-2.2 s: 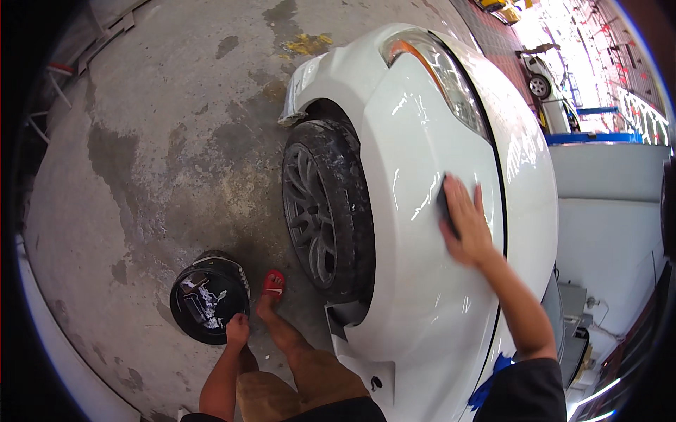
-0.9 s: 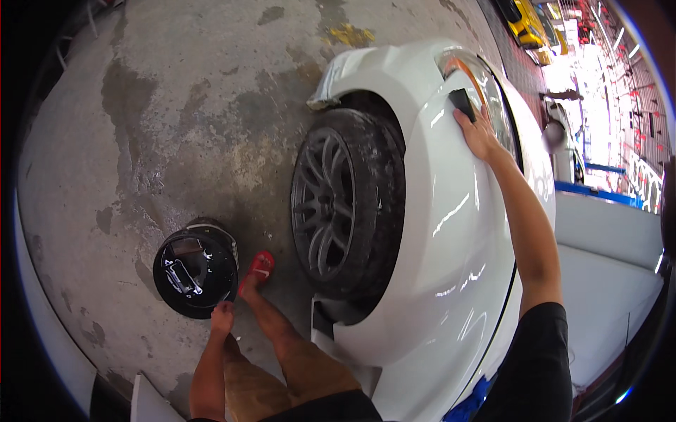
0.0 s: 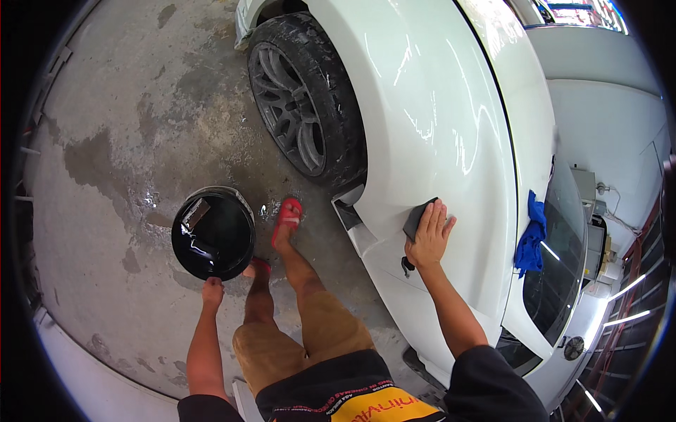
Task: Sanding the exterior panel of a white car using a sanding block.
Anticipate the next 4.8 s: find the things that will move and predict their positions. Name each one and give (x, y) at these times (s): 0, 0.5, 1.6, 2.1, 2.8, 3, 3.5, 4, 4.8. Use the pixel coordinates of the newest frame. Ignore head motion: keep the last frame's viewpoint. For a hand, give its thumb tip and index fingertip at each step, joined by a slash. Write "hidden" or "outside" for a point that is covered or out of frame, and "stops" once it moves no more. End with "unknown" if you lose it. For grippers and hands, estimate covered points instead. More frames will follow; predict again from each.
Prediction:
black sanding block: (421, 219) (412, 221) (242, 240) (416, 107) (423, 246) (409, 231) (406, 226) (426, 251) (418, 228)
left hand: (217, 278)/(220, 279) (233, 268)/(234, 270) (221, 261)/(227, 254) (389, 171)/(395, 166) (328, 258)/(331, 253) (299, 263)/(301, 257) (291, 290)/(293, 286) (261, 291)/(261, 289) (205, 311)/(206, 310)
right hand: (414, 229)/(433, 204) (403, 229)/(425, 203) (243, 236)/(237, 237) (397, 124)/(398, 106) (430, 254)/(432, 232) (418, 238)/(416, 214) (415, 233)/(414, 208) (435, 256)/(439, 232) (427, 243)/(432, 216)

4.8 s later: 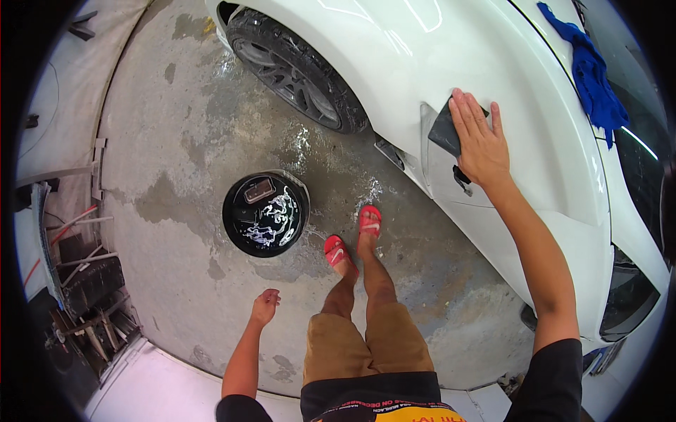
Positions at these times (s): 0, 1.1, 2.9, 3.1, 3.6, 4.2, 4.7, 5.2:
black sanding block: (452, 129) (500, 182) (466, 218) (410, 232) (292, 230) (340, 182) (538, 141) (506, 66)
left hand: (275, 293)/(277, 292) (302, 318)/(307, 318) (417, 281)/(417, 270) (393, 234)/(409, 221) (294, 234)/(284, 224) (345, 172)/(339, 165) (555, 144)/(528, 110) (531, 72)/(493, 39)
right hand: (474, 145)/(461, 108) (508, 184)/(487, 158) (460, 223)/(460, 215) (403, 241)/(412, 243) (521, 91)/(526, 91) (489, 0)/(494, 3) outside outside

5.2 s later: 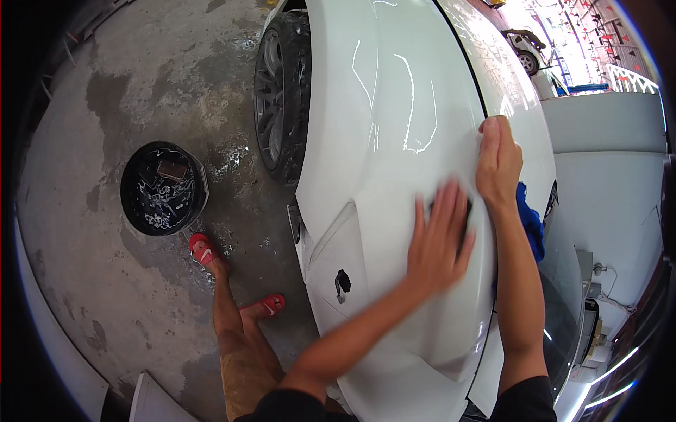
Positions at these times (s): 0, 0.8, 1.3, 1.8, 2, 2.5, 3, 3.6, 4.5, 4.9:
black sanding block: (452, 212) (436, 207) (428, 104) (445, 76) (453, 184) (447, 101) (411, 25) (435, 68) (416, 23) (410, 11)
left hand: (472, 229)/(458, 184) (448, 258)/(444, 219) (444, 119)/(435, 82) (466, 95)/(449, 63) (469, 205)/(461, 161) (466, 115)/(449, 80) (428, 27)/(411, 8) (454, 80)/(435, 53) (429, 25)/(415, 11) (427, 12)/(411, 1)
right hand: (490, 118)/(484, 128) (507, 121)/(493, 136) (495, 122)/(485, 136) (502, 130)/(488, 143) (506, 137)/(491, 150) (505, 152)/(491, 164) (482, 159)/(474, 167) (488, 174)/(484, 183) (480, 174)/(478, 181) (474, 174)/(472, 180)

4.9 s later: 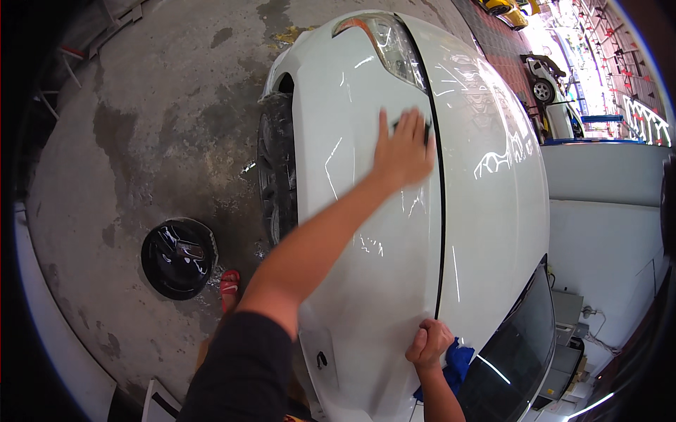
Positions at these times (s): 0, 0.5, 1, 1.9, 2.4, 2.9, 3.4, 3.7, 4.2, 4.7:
black sanding block: (413, 132) (418, 110) (418, 122) (425, 189) (428, 160) (408, 110) (402, 110) (400, 99) (394, 92) (374, 80)
left hand: (430, 139)/(417, 113) (434, 122)/(419, 98) (435, 128)/(420, 103) (443, 205)/(431, 170) (445, 169)/(433, 141) (427, 124)/(414, 100) (419, 122)/(405, 96) (417, 109)/(400, 86) (414, 109)/(395, 82) (394, 89)/(377, 67)
right hand: (421, 327)/(422, 326) (422, 328)/(423, 328) (426, 326)/(426, 324) (424, 326)/(424, 323) (430, 327)/(428, 324) (424, 327)/(424, 324) (410, 333)/(414, 329) stops

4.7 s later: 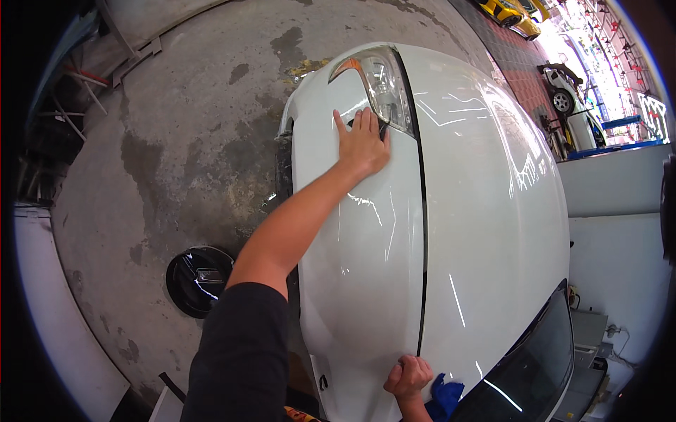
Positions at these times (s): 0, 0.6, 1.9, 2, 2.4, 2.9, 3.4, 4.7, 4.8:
black sanding block: (368, 126) (409, 223) (366, 381) (337, 386) (275, 358) (211, 334) hidden (376, 318) (375, 331)
left hand: (386, 133)/(370, 111) (424, 231)/(412, 198) (366, 397)/(374, 375) (339, 405)/(348, 386) (273, 360)/(275, 355) (198, 338)/(202, 339) (165, 306)/(169, 308) (374, 257)/(383, 230) (370, 255)/(379, 229)
right hand: (396, 366)/(401, 363) (401, 365)/(407, 360) (415, 358)/(417, 353) (414, 355)/(415, 352) (329, 363)/(337, 365) (215, 329)/(211, 325) (214, 291)/(222, 288) (374, 326)/(392, 306) (375, 338)/(391, 318)

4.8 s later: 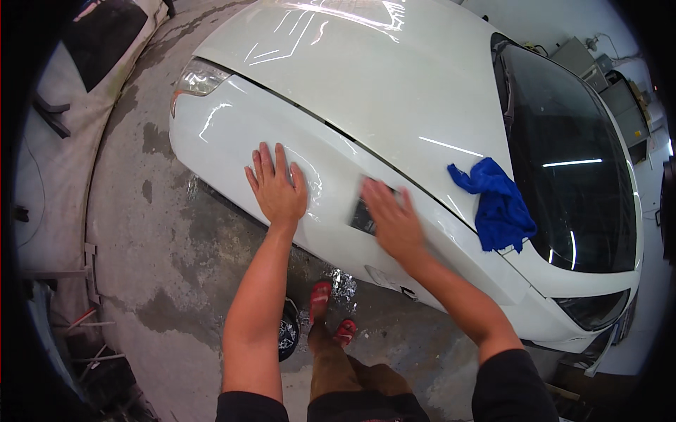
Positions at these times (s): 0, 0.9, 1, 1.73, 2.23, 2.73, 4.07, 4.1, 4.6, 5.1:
black sanding block: (373, 209) (343, 183) (390, 217) (418, 256) (448, 279) (458, 276) (408, 249) (415, 256) (423, 237) (461, 267)
blue cloth: (499, 206) (499, 206) (499, 206) (499, 206) (497, 208) (479, 164) (470, 161) stops
left hand: (293, 163)/(277, 143) (297, 176)/(285, 152) (294, 179)/(283, 156) (284, 170)/(270, 149) (476, 219)/(492, 179) (469, 144)/(464, 128) (289, 367)/(290, 367) (289, 366)/(292, 366) (369, 291)/(360, 278) (449, 280)/(455, 268)
right hand: (382, 215)/(368, 185) (361, 190)/(358, 158) (398, 225)/(392, 189) (425, 264)/(430, 233) (452, 289)/(460, 259) (461, 290)/(467, 260) (431, 266)/(431, 234) (429, 268)/(429, 235) (428, 240)/(413, 235) (475, 275)/(466, 270)

